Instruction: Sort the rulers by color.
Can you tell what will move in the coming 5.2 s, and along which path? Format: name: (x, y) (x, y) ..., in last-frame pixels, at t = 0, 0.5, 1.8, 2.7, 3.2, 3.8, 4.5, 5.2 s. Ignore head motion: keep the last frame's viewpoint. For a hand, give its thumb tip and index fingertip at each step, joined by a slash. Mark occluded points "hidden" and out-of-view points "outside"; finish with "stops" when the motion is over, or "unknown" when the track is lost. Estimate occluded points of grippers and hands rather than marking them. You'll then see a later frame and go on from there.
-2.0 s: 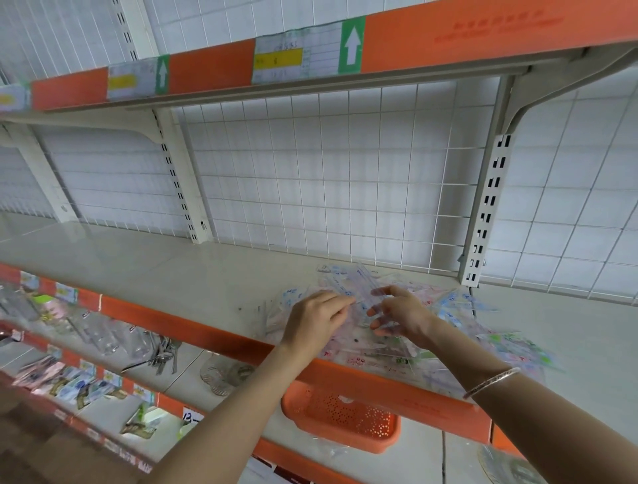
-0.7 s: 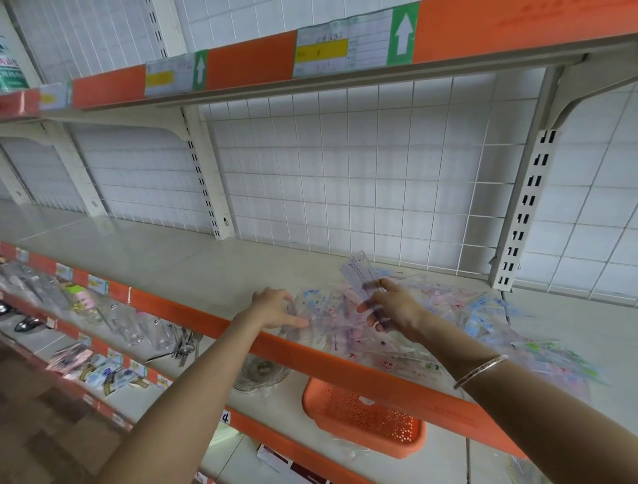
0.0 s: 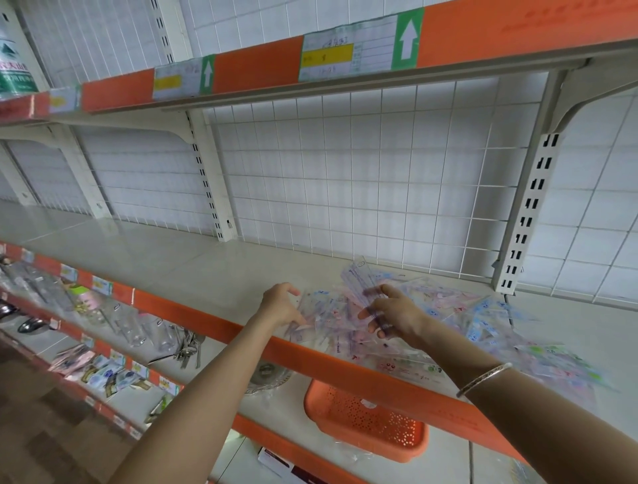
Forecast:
bunch of pale purple straight rulers: (363, 287) (370, 290) outside outside outside outside stops
clear set square: hidden (326, 296) outside outside outside outside outside outside
narrow clear set square: hidden (323, 302) outside outside outside outside outside outside
left hand: (305, 324)/(297, 295) (319, 319)/(313, 315) outside outside outside outside outside outside
right hand: (375, 305)/(363, 295) (383, 309)/(372, 299) outside outside outside outside outside outside

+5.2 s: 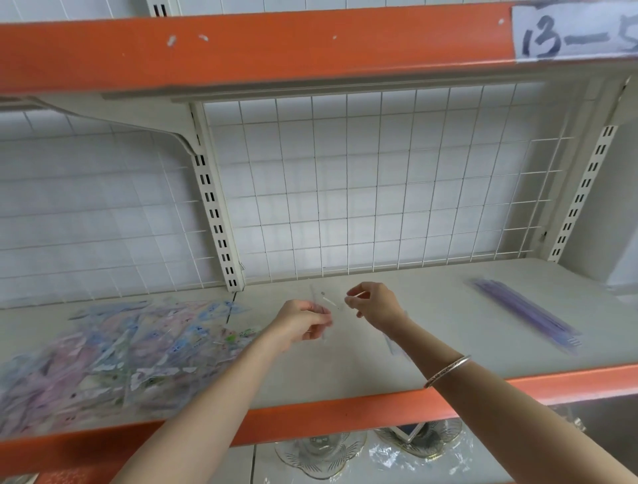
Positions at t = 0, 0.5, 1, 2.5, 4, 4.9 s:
narrow clear set square: (325, 304) (307, 325) (310, 336) hidden hidden (295, 342)
green-patterned set square: (239, 338) hidden hidden (241, 334) (239, 316) (266, 316)
left hand: (330, 320)/(328, 317) (296, 329)/(297, 320) (284, 333)/(287, 322) (197, 345)/(185, 325) (169, 308)/(173, 304) (226, 316)/(213, 295)
right hand: (347, 298)/(348, 297) (331, 317)/(325, 315) (332, 322)/(329, 321) (237, 342)/(244, 324) (249, 313)/(235, 305) (270, 306)/(256, 306)

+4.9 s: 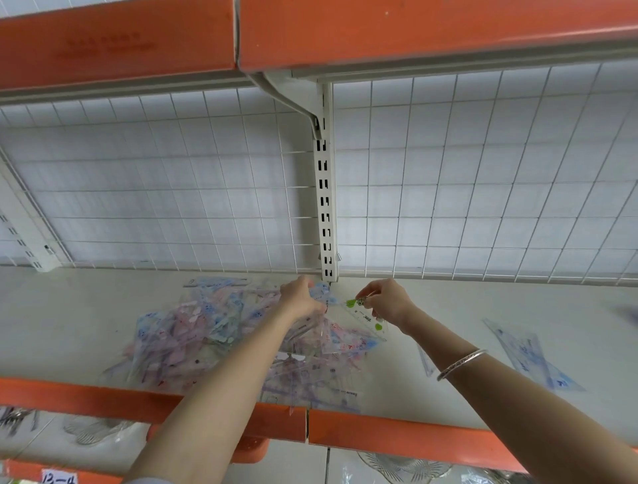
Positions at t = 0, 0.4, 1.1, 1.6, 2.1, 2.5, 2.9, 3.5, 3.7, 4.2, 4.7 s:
green-patterned set square: (365, 313) (366, 315) (367, 310) (353, 348) (350, 352) (366, 357) (388, 303) (415, 292) (423, 292) (479, 300) (441, 340)
pink-patterned set square: (352, 341) (352, 341) (352, 341) (352, 341) (360, 377) (379, 376) (396, 325) (428, 315) (431, 311) (464, 292) (444, 283)
blue-patterned set square: (321, 294) (324, 300) (329, 277) (322, 285) (314, 288) (314, 287) (319, 280) (387, 292) (392, 289) (416, 280) (396, 273)
blue-patterned set square: hidden hidden (325, 276) (318, 285) (311, 288) (309, 287) (315, 282) (381, 292) (385, 289) (408, 281) (389, 274)
wide blue-patterned set square: hidden hidden (321, 274) (314, 282) (306, 284) (305, 284) (311, 279) (376, 288) (381, 286) (402, 277) (383, 272)
left hand: (324, 307)/(309, 283) (328, 314)/(303, 298) (330, 289)/(321, 286) (323, 300)/(320, 281) (318, 305)/(319, 287) (318, 304)/(317, 288) (325, 293)/(324, 281) (409, 303)/(408, 293) (416, 301)/(405, 289) (426, 291)/(414, 277) (409, 282)/(397, 269)
right hand: (373, 304)/(359, 303) (374, 306)/(360, 305) (375, 307)/(367, 300) (347, 344)/(343, 333) (338, 370)/(342, 335) (345, 365)/(357, 338) (367, 305)/(380, 293) (402, 286)/(413, 266) (416, 289)/(431, 268) (480, 302)/(491, 302) (452, 336)/(454, 331)

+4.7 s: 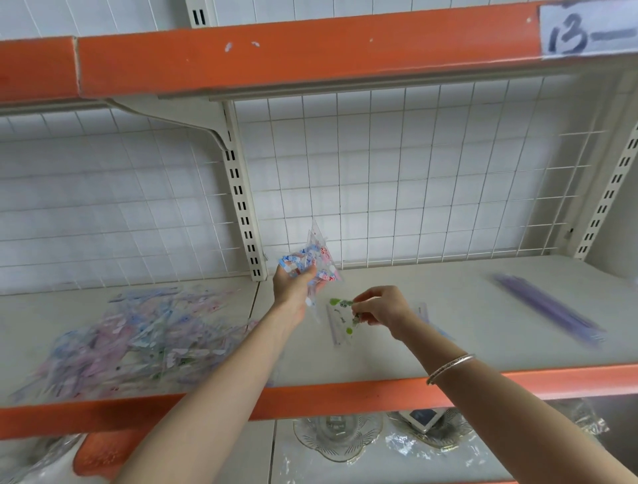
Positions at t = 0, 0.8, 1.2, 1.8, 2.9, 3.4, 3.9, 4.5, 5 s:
green-patterned set square: (342, 315) (347, 338) stops
pink-patterned set square: (322, 261) (343, 275) (359, 271) (420, 323) stops
blue-patterned set square: (302, 262) (321, 268) (326, 265) (375, 271) (339, 325) stops
blue-patterned set square: (299, 264) (317, 270) (320, 268) (363, 272) (301, 260) (335, 268) (365, 284) (341, 326) (338, 330)
wide blue-patterned set square: (294, 263) (312, 268) (314, 266) (356, 269) (294, 263) (322, 276) (317, 276) (315, 280) (344, 279)
left hand: (315, 269)/(307, 260) (335, 285)/(323, 271) (331, 271)/(330, 266) (370, 273)/(367, 266) (300, 264)/(300, 261) (331, 271)/(335, 266) (324, 269)/(326, 272) (321, 271)/(320, 277) (355, 267)/(353, 270)
right hand: (355, 312)/(356, 308) (356, 277)/(356, 281) (364, 283)/(371, 283) (423, 308)/(427, 315) (351, 323)/(356, 320) (360, 267)/(361, 268) (392, 277)/(387, 278) (356, 312)/(361, 305) (355, 282)/(354, 288)

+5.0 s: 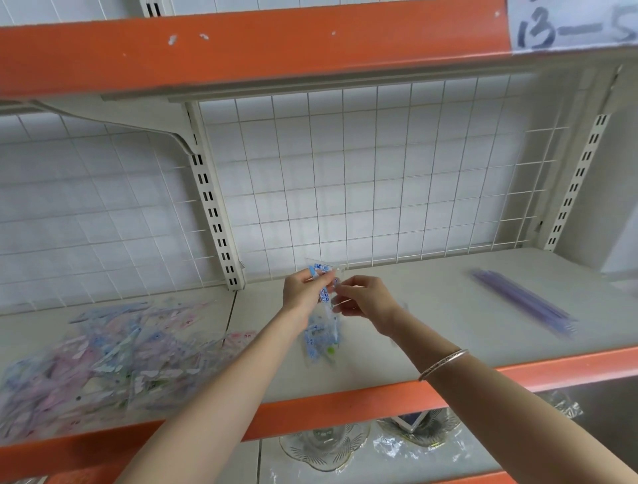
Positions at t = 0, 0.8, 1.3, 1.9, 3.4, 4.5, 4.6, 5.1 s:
wide blue-patterned set square: (323, 284) (393, 304) (388, 309) stops
blue straight ruler: hidden hidden hidden hidden (97, 343) (99, 328) (85, 326) (104, 344)
left hand: (334, 271)/(332, 275) (350, 283)/(345, 279) (330, 288)/(325, 282) (201, 310)/(198, 305) (63, 363)/(67, 355) (82, 328)/(84, 336) (67, 323)/(66, 332) (91, 329)/(102, 329)
right hand: (335, 287)/(334, 293) (409, 302)/(405, 301) (405, 305)/(398, 292) (256, 316)/(253, 309) (109, 365)/(123, 355) (127, 365)/(128, 342) (120, 378)/(126, 347) (134, 390)/(139, 343)

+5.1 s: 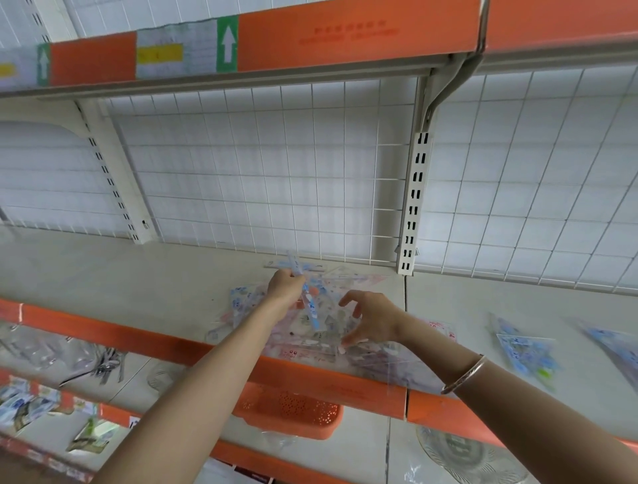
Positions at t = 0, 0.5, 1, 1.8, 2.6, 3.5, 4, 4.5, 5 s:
blue straight ruler: (305, 293) (297, 294) (298, 291) (293, 288) (300, 289) (293, 285) (298, 298) (305, 306) (320, 270)
clear ruler with faint print: (345, 324) (355, 286) (349, 289) (343, 294) (364, 287) (337, 316) (341, 316) (354, 300) (366, 278)
left hand: (300, 278)/(308, 281) (303, 280)/(307, 281) (303, 282)/(308, 283) (296, 285)/(300, 277) (301, 293)/(303, 275) (288, 295)/(295, 277) (308, 293)/(304, 280) (320, 287)/(307, 279) (335, 295)/(321, 281)
right hand: (341, 343)/(339, 302) (370, 293)/(360, 280) (355, 296)/(356, 300) (334, 309)/(342, 285) (370, 305)/(371, 285) (328, 334)/(344, 298) (338, 334)/(341, 323) (360, 319)/(359, 315) (357, 283)/(361, 279)

